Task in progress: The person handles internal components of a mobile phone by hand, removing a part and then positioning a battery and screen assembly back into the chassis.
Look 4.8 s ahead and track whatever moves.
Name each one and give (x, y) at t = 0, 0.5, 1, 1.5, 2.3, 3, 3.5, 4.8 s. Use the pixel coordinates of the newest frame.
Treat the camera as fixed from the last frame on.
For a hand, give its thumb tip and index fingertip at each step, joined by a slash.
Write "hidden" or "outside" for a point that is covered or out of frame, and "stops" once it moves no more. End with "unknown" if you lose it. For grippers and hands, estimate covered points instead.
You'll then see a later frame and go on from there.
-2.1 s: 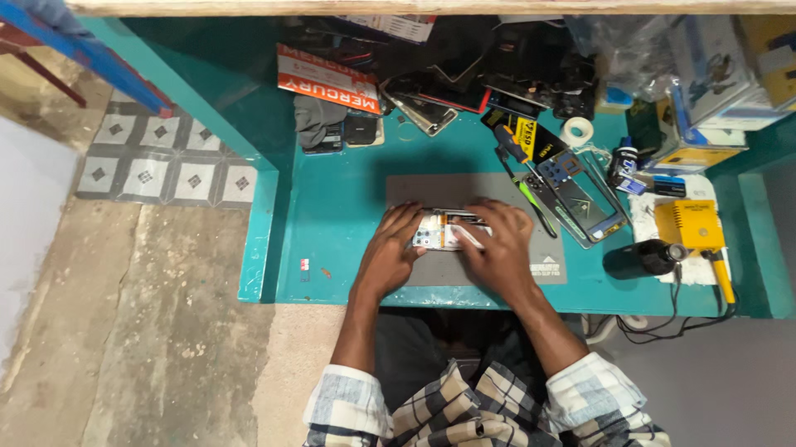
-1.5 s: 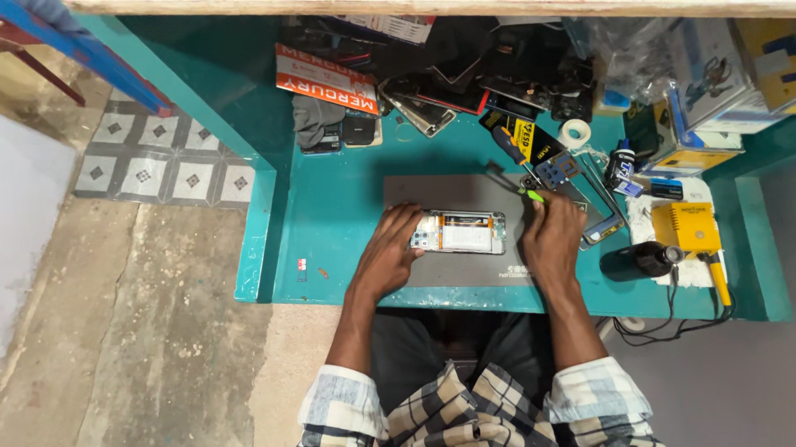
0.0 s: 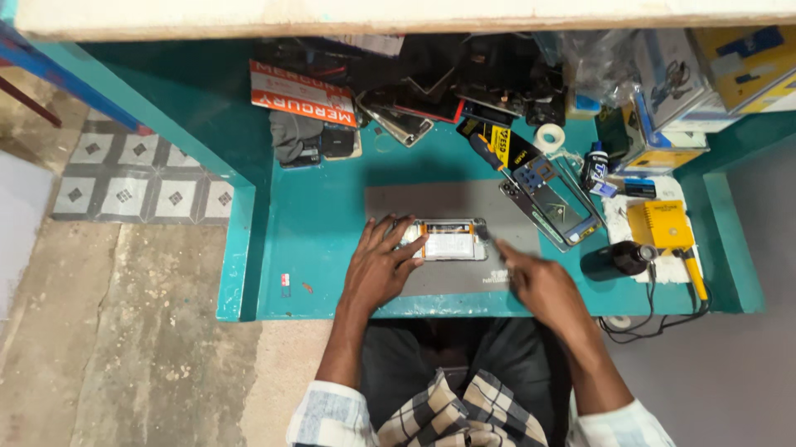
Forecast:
green and black cleaning brush: (510, 261) (521, 268) (518, 272) (514, 289) (513, 287) (555, 214) (560, 216) (478, 233)
blue phone chassis frame: (556, 201) (556, 201) (556, 201) (556, 201) (556, 201) (566, 198) (568, 197) (428, 210)
left hand: (421, 262)/(426, 238) (423, 263)/(427, 239) (423, 263)/(427, 239) (424, 262)/(429, 239) (425, 264)/(429, 239) (425, 264)/(429, 239) (425, 266)/(431, 242) (393, 213)/(451, 199)
right hand: (512, 269)/(498, 235) (528, 278)/(517, 251) (520, 281)/(509, 252) (516, 297)/(502, 268) (514, 297)/(499, 268) (549, 214)/(558, 204) (558, 211)/(561, 201) (456, 234)/(480, 189)

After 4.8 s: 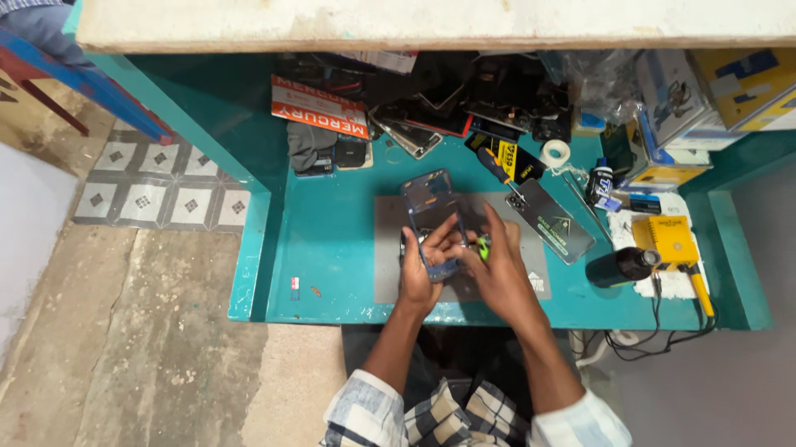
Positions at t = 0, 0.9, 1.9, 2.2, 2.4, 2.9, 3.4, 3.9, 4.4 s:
green and black cleaning brush: (483, 247) (476, 291) (497, 276) (499, 276) (504, 275) (499, 287) (471, 305) (482, 307) (469, 306)
left hand: (402, 228)/(457, 216) (385, 237)/(438, 213) (405, 239)/(461, 227) (401, 236)/(458, 227) (404, 237)/(459, 227) (390, 236)/(444, 221) (394, 238)/(451, 223) stops
right hand: (462, 248)/(485, 206) (475, 299)/(465, 270) (487, 292)/(458, 273) (480, 299)/(456, 279) (478, 285)/(461, 274) (478, 295)/(456, 279) (463, 306)/(451, 287) (477, 309)/(469, 299) (458, 310)/(450, 298)

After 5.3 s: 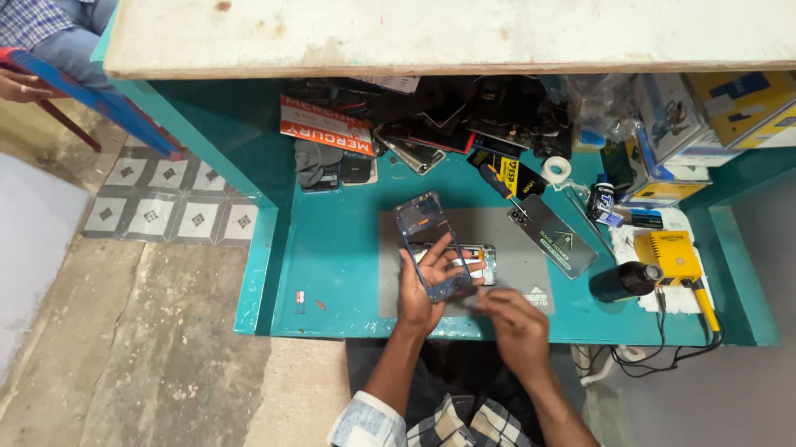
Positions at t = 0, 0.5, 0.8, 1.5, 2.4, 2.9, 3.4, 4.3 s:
green and black cleaning brush: (494, 305) (469, 322) (475, 315) (508, 299) (488, 272) (503, 274) (505, 245) (506, 249)
blue phone chassis frame: (434, 247) (431, 243) (432, 246) (446, 258) (450, 289) stops
left hand: (398, 250)/(453, 234) (396, 248)/(449, 231) (396, 251)/(450, 231) (409, 255)/(469, 240) (411, 256)/(463, 253) (412, 258)/(465, 262) stops
right hand: (485, 305)/(480, 297) (467, 324)/(455, 308) (468, 314)/(461, 307) (481, 289)/(481, 283) (467, 264)/(457, 253) (478, 256)/(471, 241) (483, 252)/(459, 237) (483, 256)/(461, 239)

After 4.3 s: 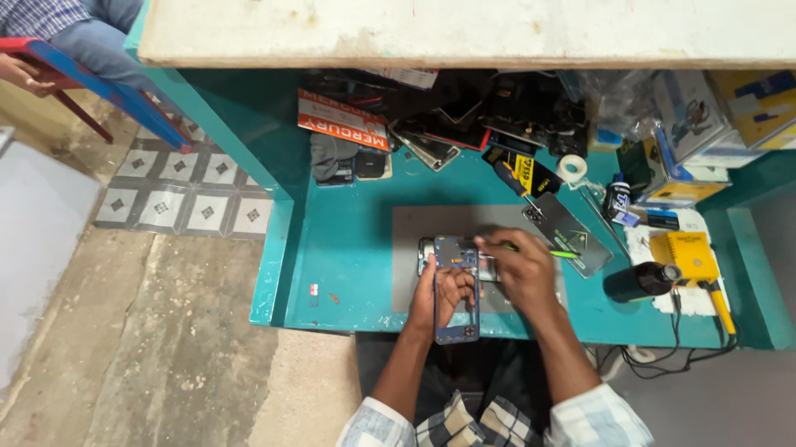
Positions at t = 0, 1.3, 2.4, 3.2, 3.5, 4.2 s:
green and black cleaning brush: (522, 250) (532, 257) (454, 305) (501, 326) (511, 300) (507, 301)
left hand: (428, 253)/(479, 265) (431, 258)/(475, 263) (410, 253)/(467, 251) (410, 252)/(455, 240) (420, 255)/(463, 244) (450, 279)/(467, 257)
right hand: (499, 256)/(478, 238) (506, 259)/(492, 241) (441, 291)/(442, 287) (488, 320)/(485, 301) (494, 289)/(496, 269) (478, 275)/(476, 276)

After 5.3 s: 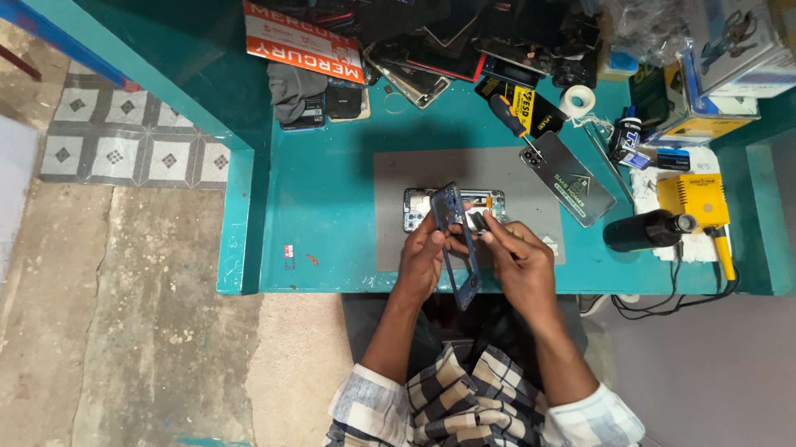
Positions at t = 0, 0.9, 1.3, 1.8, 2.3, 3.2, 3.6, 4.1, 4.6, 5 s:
green and black cleaning brush: (502, 251) (498, 280) (494, 274) (500, 263) (464, 284) (486, 255) (481, 261) (491, 234) (491, 237) (476, 262)
left hand: (441, 232)/(457, 203) (441, 233)/(459, 204) (438, 228)/(457, 201) (412, 213)/(454, 212) (424, 246)/(442, 201) (411, 223)/(443, 214) (418, 227)/(445, 215) (428, 232)/(453, 230) (419, 234)/(451, 225) (417, 230)/(454, 215)
right hand: (485, 240)/(484, 214) (488, 268)/(482, 246) (488, 269)/(476, 244) (469, 242)/(467, 234) (443, 278)/(443, 262) (442, 241)/(437, 229) (437, 250)/(435, 238) (465, 215)/(461, 209) (469, 228)/(466, 214) (453, 255)/(447, 241)

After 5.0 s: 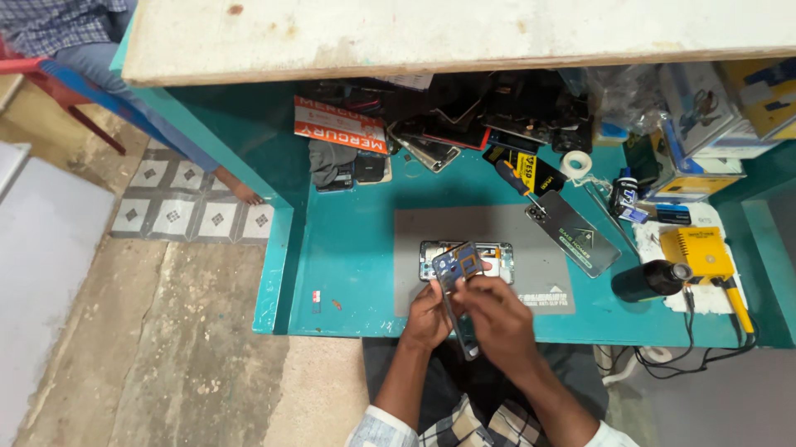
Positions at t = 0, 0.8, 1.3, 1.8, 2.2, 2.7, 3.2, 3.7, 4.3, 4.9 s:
green and black cleaning brush: (485, 307) (487, 308) (506, 287) (503, 298) (511, 288) (547, 256) (566, 240) stops
blue phone chassis frame: (469, 298) (468, 299) (471, 297) (468, 296) (466, 298) (418, 286) (406, 283) (439, 274) (497, 243) (515, 246)
phone screen and battery assembly: (466, 262) (466, 262) (466, 262) (466, 262) (466, 262) (466, 262) (460, 261) (504, 255) (537, 287) (569, 296)
left hand: (432, 278)/(467, 266) (429, 279)/(467, 263) (438, 279)/(465, 271) (430, 276)/(463, 263) (431, 285)/(461, 272) (373, 275)/(405, 242) (360, 277)/(402, 244) (411, 254)/(428, 238) (485, 222)/(497, 218) (527, 214)/(503, 198)
right hand: (464, 300)/(458, 286) (467, 302)/(460, 289) (471, 288)/(463, 269) (466, 301)/(459, 287) (483, 276)/(482, 261) (523, 238)/(519, 220) (458, 288)/(464, 230) (518, 265)/(510, 240) (566, 305)/(530, 276) (604, 315)/(557, 278)

